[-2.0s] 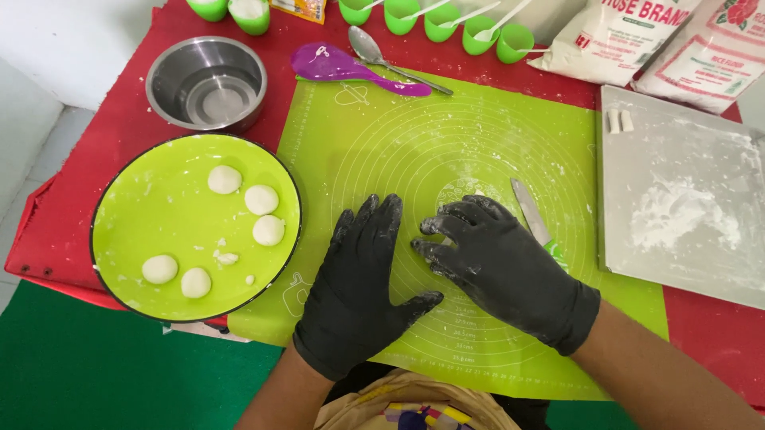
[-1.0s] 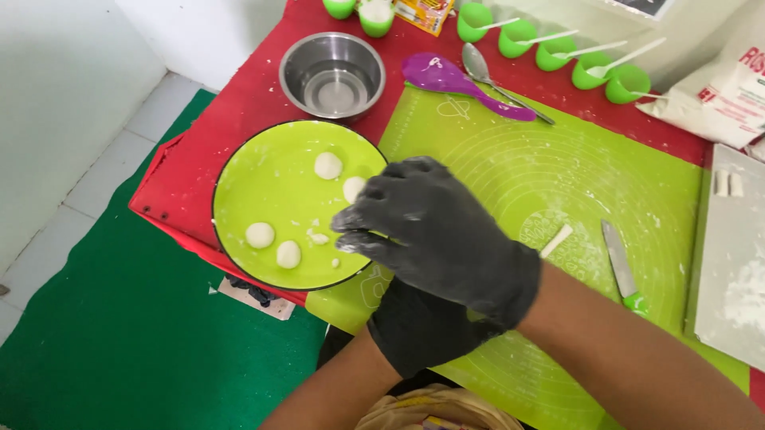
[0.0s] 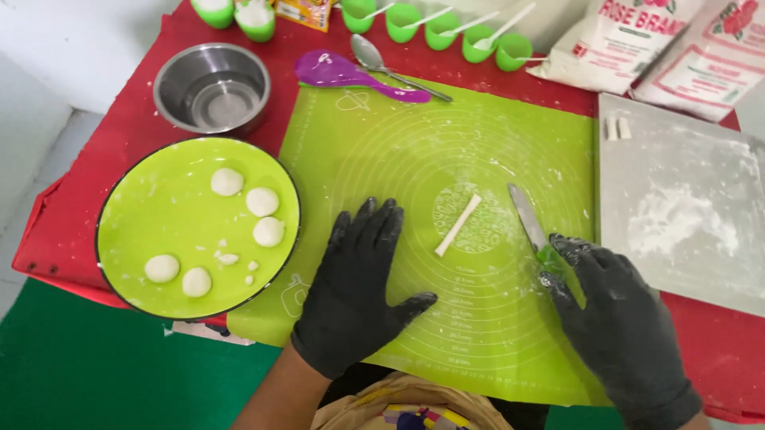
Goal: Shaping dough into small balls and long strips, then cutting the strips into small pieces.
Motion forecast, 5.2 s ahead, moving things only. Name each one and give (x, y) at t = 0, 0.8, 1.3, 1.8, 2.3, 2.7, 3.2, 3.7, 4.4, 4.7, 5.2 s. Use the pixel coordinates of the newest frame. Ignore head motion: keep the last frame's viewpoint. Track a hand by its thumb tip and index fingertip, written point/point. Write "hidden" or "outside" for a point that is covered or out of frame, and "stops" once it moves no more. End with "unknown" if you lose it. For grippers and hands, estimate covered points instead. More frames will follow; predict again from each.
knife with green handle: (541, 245) (509, 270) (504, 275) (502, 272) (502, 272) (522, 260) (525, 254) (522, 253) (515, 254) (520, 252) (548, 176)
right hand: (556, 279)/(560, 242) (525, 286)/(516, 261) (518, 286)/(505, 263) (517, 288)/(502, 265) (520, 288)/(506, 267) (540, 279)/(535, 255) (537, 268)/(527, 243) (534, 264)/(524, 241) (528, 266)/(520, 248) (533, 262)/(521, 245) (561, 184)/(555, 158)

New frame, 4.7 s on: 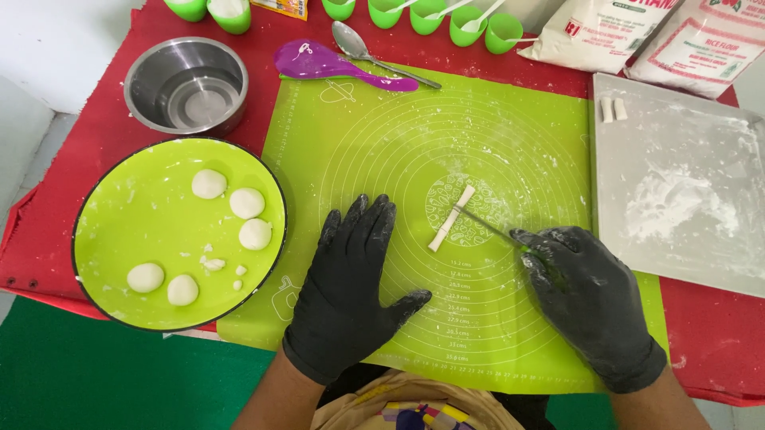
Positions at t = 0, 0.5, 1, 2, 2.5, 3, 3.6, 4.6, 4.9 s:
knife with green handle: (516, 244) (544, 164) (490, 129) stops
right hand: (530, 253)/(518, 236) (557, 171)/(550, 145) (486, 185)/(460, 164) (468, 207)/(452, 177) (473, 199)/(458, 176) (471, 195)/(457, 175) (466, 194)/(454, 180) (472, 192)/(458, 180) (472, 191)/(460, 178)

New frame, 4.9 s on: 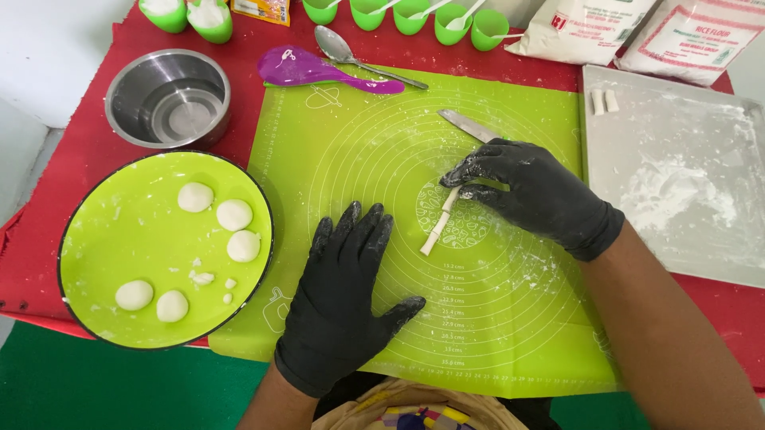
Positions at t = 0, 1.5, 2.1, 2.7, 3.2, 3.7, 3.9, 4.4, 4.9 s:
short cut dough piece: (451, 199) (451, 196) (455, 195) (651, 120) (639, 113) (626, 109) (624, 108) (631, 106) (631, 106)
right hand: (462, 192)/(449, 180) (456, 205)/(446, 189) (466, 195)/(455, 179) (663, 125)/(664, 95) (665, 106)/(653, 85) (651, 96)/(630, 80) (638, 91)/(631, 76) (614, 113)/(634, 99) (455, 231)/(425, 204)

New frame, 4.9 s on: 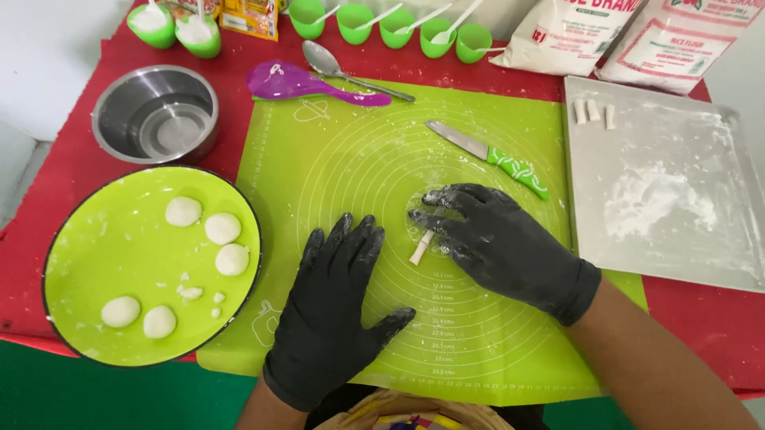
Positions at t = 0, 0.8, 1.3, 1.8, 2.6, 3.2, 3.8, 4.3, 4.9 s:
right hand: (442, 242)/(412, 216) (445, 245)/(414, 225) (437, 229)/(421, 206) (439, 225)/(423, 207) (435, 225)/(417, 222) (431, 227)/(414, 216) (435, 227)/(420, 216) (423, 237)/(407, 226) (428, 239)/(406, 227)

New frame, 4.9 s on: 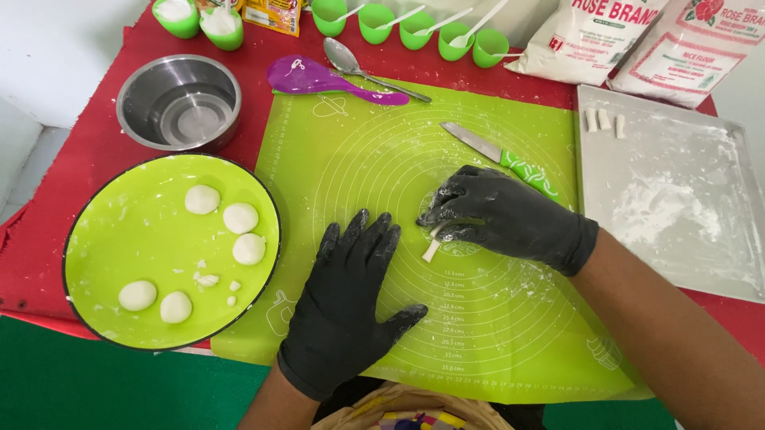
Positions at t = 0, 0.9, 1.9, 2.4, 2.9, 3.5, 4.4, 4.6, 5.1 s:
short cut dough piece: (438, 229) (527, 155) (648, 135) (640, 127) (640, 127) (643, 125) (641, 123) stops
right hand: (442, 235)/(420, 223) (523, 155)/(512, 153) (649, 133)/(652, 118) (644, 130)/(642, 126) (650, 129)/(648, 117) (650, 138)/(640, 120) (638, 136)/(638, 131) (636, 137)/(640, 134) (646, 144)/(636, 128)

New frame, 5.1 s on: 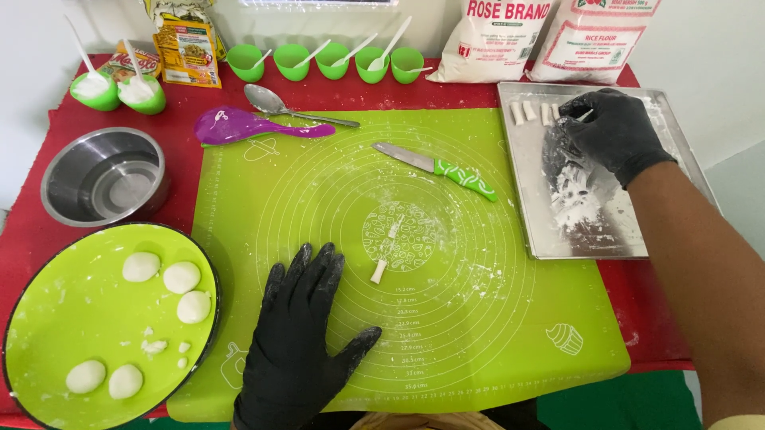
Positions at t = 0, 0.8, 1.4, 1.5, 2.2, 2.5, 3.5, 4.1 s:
right hand: (575, 126)/(563, 112) (414, 291)/(387, 267) (395, 280)/(366, 258) (392, 283)/(363, 263) (386, 285)/(362, 272) (390, 289)/(375, 280) (394, 283)/(377, 275) (395, 282)/(374, 266)

